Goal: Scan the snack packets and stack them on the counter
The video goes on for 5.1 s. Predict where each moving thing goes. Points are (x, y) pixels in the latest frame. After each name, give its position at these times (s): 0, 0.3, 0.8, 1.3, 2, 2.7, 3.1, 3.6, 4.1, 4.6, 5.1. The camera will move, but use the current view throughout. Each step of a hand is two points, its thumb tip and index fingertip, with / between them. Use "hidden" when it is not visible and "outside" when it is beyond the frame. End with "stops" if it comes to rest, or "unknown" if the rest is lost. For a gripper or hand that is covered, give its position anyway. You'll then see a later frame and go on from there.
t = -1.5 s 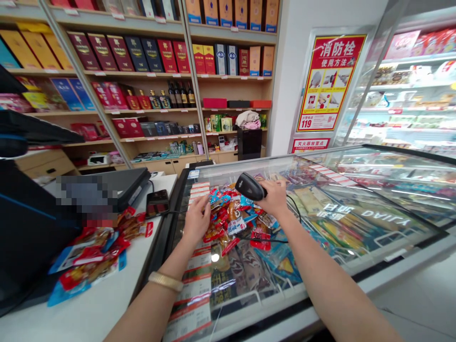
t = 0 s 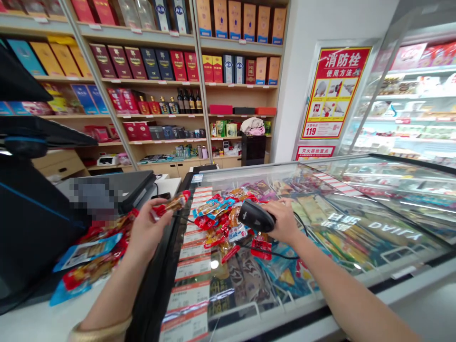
black barcode scanner: (256, 217) (254, 218) (251, 222) (250, 221) (248, 224) (247, 229) (243, 230) (243, 229) (260, 214) stops
red snack packet: (171, 204) (205, 208) (195, 213) (194, 210) (195, 213) (196, 215) (197, 213) (200, 214) (211, 204) hidden hidden
red snack packet: hidden hidden hidden hidden hidden hidden hidden hidden hidden (120, 225) (106, 206)
left hand: (175, 211)/(165, 202) (206, 214)/(200, 210) (197, 216)/(194, 208) (199, 213)/(198, 210) (196, 210)/(196, 210) (203, 215)/(198, 213) (207, 211)/(204, 212) (210, 214)/(207, 212) (209, 220)/(219, 198) (115, 235)/(112, 224) (100, 209)/(106, 209)
right hand: (260, 222)/(257, 214) (257, 224)/(256, 215) (253, 228)/(253, 219) (251, 230)/(253, 218) (252, 229)/(251, 220) (249, 233)/(248, 225) (247, 234)/(246, 226) (247, 232)/(247, 225) (261, 219)/(261, 210) stops

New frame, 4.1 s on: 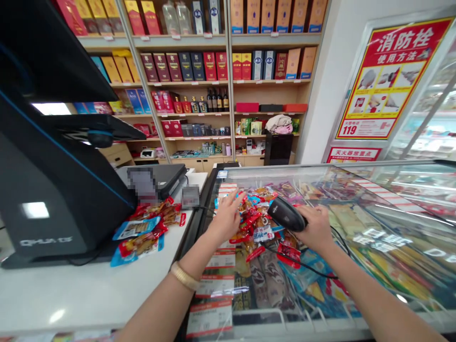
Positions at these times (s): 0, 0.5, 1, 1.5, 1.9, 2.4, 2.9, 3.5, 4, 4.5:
black barcode scanner: (287, 216) (286, 218) (286, 218) (281, 223) (277, 222) (283, 216) (288, 215) (285, 223) (282, 225) (272, 229)
red snack packet: hidden (159, 208) (150, 190) (219, 192) (229, 199) (237, 198) hidden hidden hidden hidden
blue snack packet: (137, 228) (137, 228) (137, 228) (137, 228) (137, 228) (137, 228) (137, 228) (143, 225) (169, 199) (227, 202)
left hand: (234, 214)/(245, 194) (155, 216)/(154, 206) (146, 192)/(150, 193) (224, 197)/(221, 194) (237, 206)/(236, 205) (239, 206)/(243, 199) (201, 210)/(203, 198) (141, 220)/(141, 217) (175, 195)/(176, 195) (227, 200)/(232, 194)
right hand: (289, 221)/(289, 212) (290, 223)/(287, 213) (291, 222)/(287, 214) (282, 231)/(281, 221) (282, 231)/(282, 226) (285, 226)/(283, 214) (290, 224)/(289, 213) (285, 229)/(283, 218) (283, 230)/(280, 219) (278, 235)/(277, 226)

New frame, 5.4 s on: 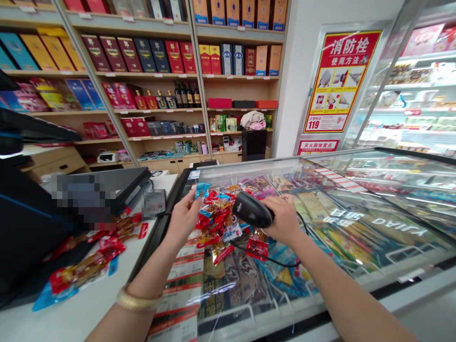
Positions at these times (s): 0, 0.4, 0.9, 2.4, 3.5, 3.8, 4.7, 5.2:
black barcode scanner: (252, 210) (270, 198) (262, 206) (241, 224) (240, 223) (257, 202) (261, 205) (256, 212)
red snack packet: (85, 267) (85, 267) (100, 254) (199, 197) (193, 207) hidden hidden hidden
blue snack packet: (76, 284) (76, 284) (76, 284) (76, 284) (76, 284) (76, 284) (85, 275) (77, 274)
left hand: (203, 198)/(205, 189) (237, 205)/(232, 187) (116, 250)/(110, 235) (191, 200)/(196, 192) (189, 200)/(179, 190) (219, 200)/(224, 192) (96, 271)/(101, 248) (89, 272)/(89, 253)
right hand: (256, 219)/(255, 210) (274, 205)/(273, 198) (265, 213)/(264, 205) (246, 232)/(244, 221) (246, 232)/(244, 223) (259, 213)/(260, 203) (262, 213)/(263, 206) (259, 218)/(258, 210)

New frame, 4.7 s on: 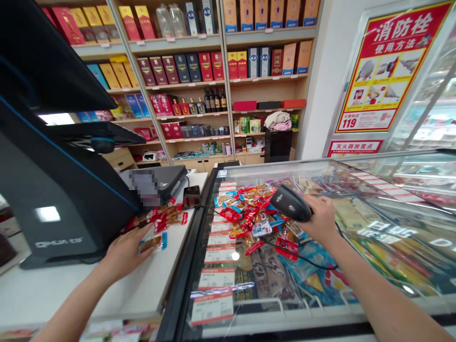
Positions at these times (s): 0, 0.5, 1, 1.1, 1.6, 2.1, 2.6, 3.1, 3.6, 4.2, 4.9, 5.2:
black barcode scanner: (291, 204) (286, 210) (282, 215) (279, 218) (272, 220) (293, 197) (298, 195) (293, 204) (288, 208) (278, 226) (273, 225) (295, 197)
blue snack packet: (148, 244) (147, 242) (210, 205) (223, 204) (236, 209) (236, 195) (263, 193) (257, 194) stops
red snack packet: hidden hidden hidden hidden hidden hidden hidden (150, 216) (150, 217) (218, 211) (225, 214) (225, 188)
left hand: (154, 243)/(155, 227) (153, 242)/(152, 228) (203, 201)/(215, 196) (215, 201)/(226, 197) (232, 206)/(239, 205) (240, 199)/(236, 188) (257, 199)/(257, 188) (155, 217)/(157, 209) (144, 220)/(149, 217) (226, 197)/(227, 201) (234, 202)/(231, 208) (223, 185)/(221, 187)
right hand: (292, 212)/(293, 205) (289, 216)/(288, 208) (284, 222)/(281, 212) (282, 224)/(280, 214) (277, 227)/(276, 219) (295, 207)/(295, 200) (302, 204)/(302, 198) (296, 211)/(295, 206) (288, 215)/(290, 208) (278, 236)/(277, 228) (277, 236)/(276, 227) (293, 208)/(294, 204)

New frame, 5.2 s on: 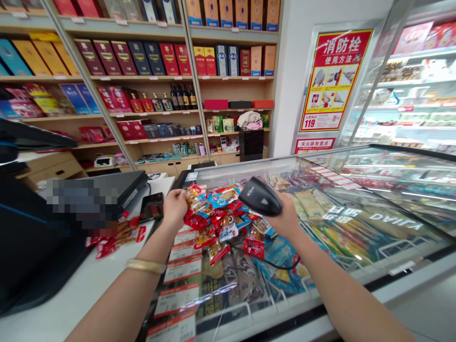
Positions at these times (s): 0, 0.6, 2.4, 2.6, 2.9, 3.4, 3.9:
black barcode scanner: (260, 198) (263, 197) (252, 211) (252, 213) (252, 216) (238, 225) (256, 203)
red snack packet: hidden hidden (106, 232) (113, 213) (167, 207) (188, 214) (187, 201)
left hand: (188, 192)/(186, 195) (164, 207)/(164, 198) (112, 238)/(90, 240) (128, 217)/(117, 225) (177, 204)/(171, 206) (198, 210)/(192, 210) (188, 209)/(181, 212)
right hand: (258, 210)/(259, 205) (262, 207)/(264, 203) (252, 220)/(252, 211) (251, 222)/(251, 214) (247, 228)/(248, 219) (238, 238)/(244, 233) (251, 216)/(254, 213)

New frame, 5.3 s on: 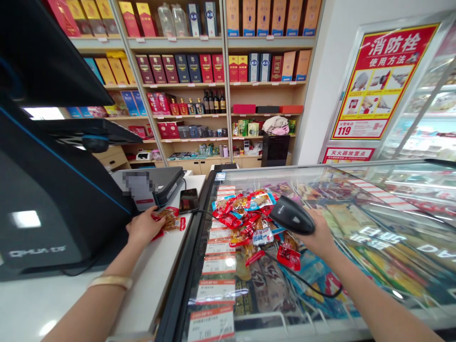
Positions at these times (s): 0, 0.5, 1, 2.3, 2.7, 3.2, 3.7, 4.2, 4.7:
black barcode scanner: (291, 216) (293, 215) (290, 227) (295, 215) (291, 221) (290, 223) (287, 224) (281, 223) (279, 224)
red snack packet: (164, 215) (181, 194) (235, 209) hidden hidden hidden hidden hidden hidden
red snack packet: hidden hidden (165, 223) (165, 223) (165, 223) (163, 216) (197, 207) (238, 210) (239, 211)
left hand: (166, 216)/(161, 210) (183, 203)/(174, 187) (234, 219)/(230, 194) (210, 204)/(207, 193) (163, 222)/(162, 220) (163, 222)/(159, 213) (205, 209)/(194, 193) (237, 212)/(225, 200) (237, 213)/(228, 201)
right hand: (289, 225)/(288, 219) (289, 226)/(290, 218) (297, 232)/(293, 222) (300, 221)/(296, 213) (293, 226)/(291, 217) (293, 226)/(289, 218) (287, 234)/(286, 220) (283, 236)/(281, 226) (282, 236)/(284, 230)

